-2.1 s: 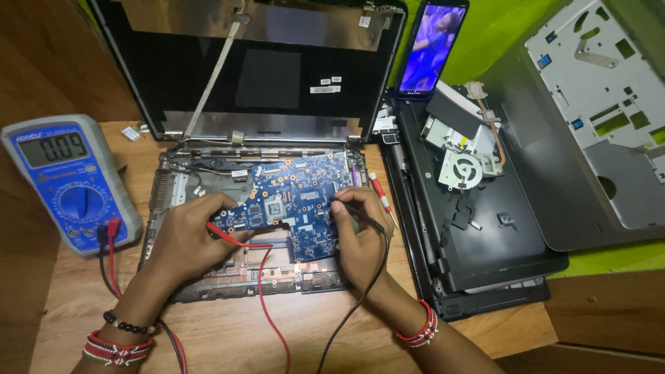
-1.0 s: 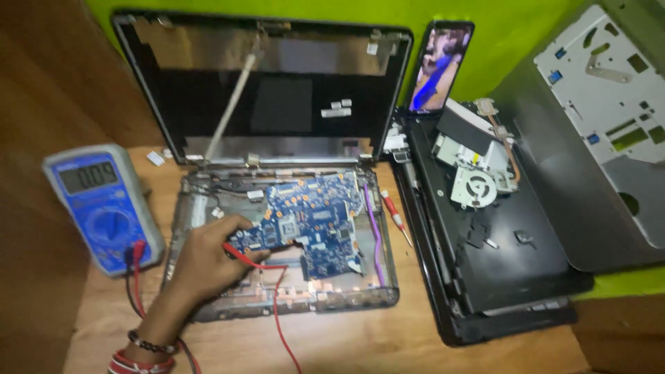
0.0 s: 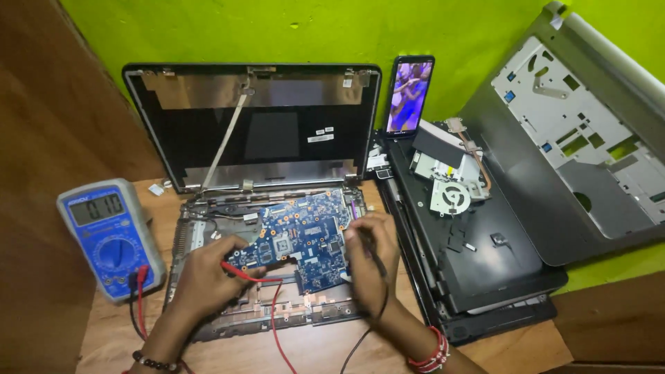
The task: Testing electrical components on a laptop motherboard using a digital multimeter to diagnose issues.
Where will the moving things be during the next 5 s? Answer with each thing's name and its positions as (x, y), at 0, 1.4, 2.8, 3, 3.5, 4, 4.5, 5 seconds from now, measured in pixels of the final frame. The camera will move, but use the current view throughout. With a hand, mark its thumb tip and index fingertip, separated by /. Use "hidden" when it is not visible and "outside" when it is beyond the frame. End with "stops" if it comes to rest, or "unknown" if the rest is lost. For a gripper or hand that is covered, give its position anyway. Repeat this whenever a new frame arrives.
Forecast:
right hand: (352, 228)/(348, 228) (349, 240)/(344, 231) (356, 238)/(359, 240) (355, 237)/(357, 239) (360, 235)/(360, 234) (363, 236)/(360, 229) stops

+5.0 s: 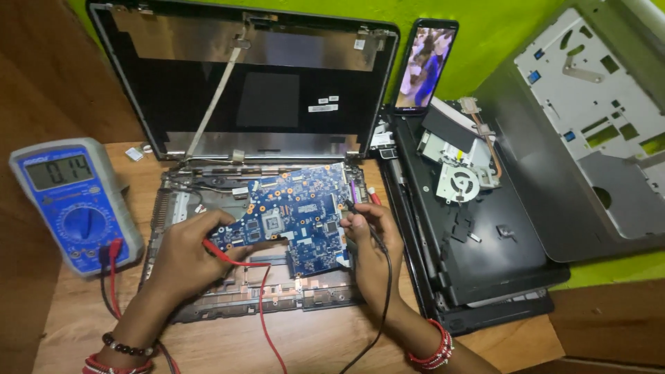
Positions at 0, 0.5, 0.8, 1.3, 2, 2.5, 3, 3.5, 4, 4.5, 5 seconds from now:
red multimeter probe: (218, 252) (215, 254) (217, 252) (216, 251) (218, 252) (218, 253) (231, 249) (230, 246) (234, 246) (224, 249) (224, 250)

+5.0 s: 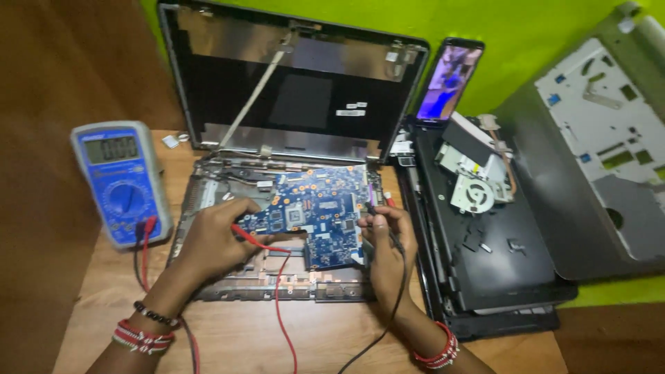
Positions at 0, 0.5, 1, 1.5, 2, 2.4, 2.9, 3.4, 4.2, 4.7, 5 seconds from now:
blue laptop motherboard: (313, 215) (313, 214) (313, 215) (312, 216) (312, 215) (313, 216) (312, 215) (312, 215) (234, 128) (208, 124) (279, 144)
red multimeter probe: (247, 237) (246, 237) (247, 238) (246, 238) (245, 236) (246, 237) (246, 238) (247, 241) (178, 203) (175, 202) (198, 221)
black multimeter probe: (383, 225) (384, 225) (385, 225) (384, 227) (386, 226) (385, 226) (385, 226) (378, 227) (379, 229) (375, 230) (398, 226)
left hand: (271, 242)/(260, 216) (269, 240)/(259, 218) (272, 242)/(260, 217) (274, 243)/(259, 216) (272, 243)/(260, 219) (273, 244)/(261, 217) (274, 243)/(259, 216) (275, 244)/(259, 218) (221, 209)/(248, 174) (213, 199)/(242, 168) (252, 202)/(241, 167)
right hand: (380, 217)/(375, 209) (380, 217)/(375, 209) (379, 217)/(374, 209) (376, 219)/(373, 211) (380, 219)/(374, 211) (382, 218)/(376, 211) (380, 219)/(374, 211) (369, 223)/(369, 213) (377, 227)/(374, 209) (371, 228)/(367, 211) (395, 233)/(397, 210)

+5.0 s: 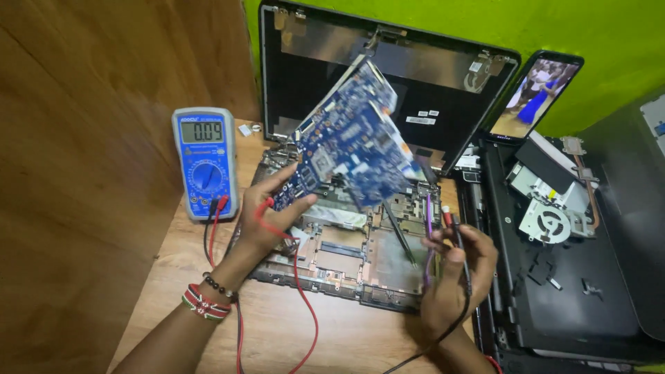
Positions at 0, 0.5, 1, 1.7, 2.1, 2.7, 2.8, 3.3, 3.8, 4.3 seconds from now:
blue laptop motherboard: (348, 145) (374, 198) (383, 205) (383, 207) (381, 207) (381, 208) stops
red multimeter probe: (264, 208) (304, 238) (312, 249) (313, 251) stops
black multimeter probe: (460, 246) (420, 257) (395, 247) (390, 247) (389, 246) (389, 247) (388, 248) (359, 241) (359, 248) (360, 248)
left hand: (315, 198)/(309, 163) (332, 230)/(330, 187) (338, 237)/(338, 198) (339, 236)/(340, 199) stops
right hand: (457, 252)/(461, 229) (408, 254)/(409, 245) (391, 251)/(388, 235) (387, 251)/(383, 236) (387, 251)/(381, 237) (386, 252)/(380, 238) (386, 253)/(379, 240) (358, 274)/(355, 245) (365, 268)/(351, 250) (365, 268)/(351, 250)

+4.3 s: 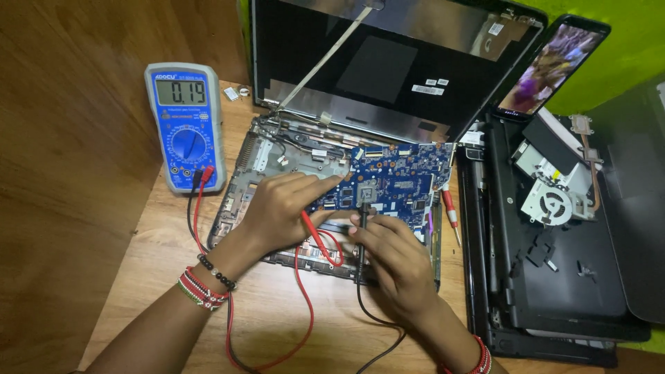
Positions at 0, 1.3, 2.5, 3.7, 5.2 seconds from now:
blue laptop motherboard: (387, 188) (388, 190) (392, 193) stops
black multimeter probe: (363, 225) (362, 231) (354, 226) (358, 226) (378, 218)
left hand: (340, 212)/(343, 178) (340, 212)/(341, 177) (331, 214)/(351, 176) (345, 218)/(360, 190) (335, 220)/(322, 157)
right hand: (367, 247)/(353, 228) (366, 250)/(353, 230) (371, 244)/(364, 226) (380, 239)/(370, 223) (395, 236)/(386, 210)

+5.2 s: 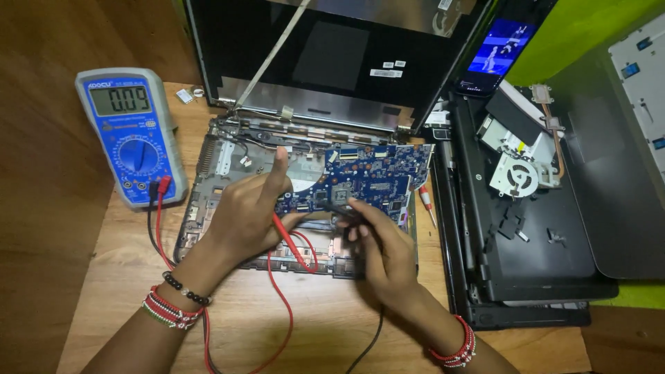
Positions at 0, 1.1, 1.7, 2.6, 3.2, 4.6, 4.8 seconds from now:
blue laptop motherboard: (363, 188) (365, 193) (364, 193) (363, 192) (366, 191) (357, 174) (357, 176)
red multimeter probe: (286, 236) (290, 242) (290, 242) (287, 243) (287, 243) (272, 233) (272, 234)
black multimeter probe: (345, 212) (318, 211) (317, 212) (314, 213) (318, 213) (401, 178) (400, 199)
left hand: (306, 218)/(279, 156) (302, 211)/(297, 158) (304, 211)/(299, 159) (304, 214)/(294, 157) (302, 211)/(293, 156) (306, 205)/(299, 180) (307, 205)/(300, 180)
right hand: (364, 229)/(352, 203) (353, 232)/(335, 211) (355, 234)/(332, 215) (352, 236)/(331, 216) (353, 237)/(335, 216) (403, 228)/(402, 201) (385, 220)/(403, 221)

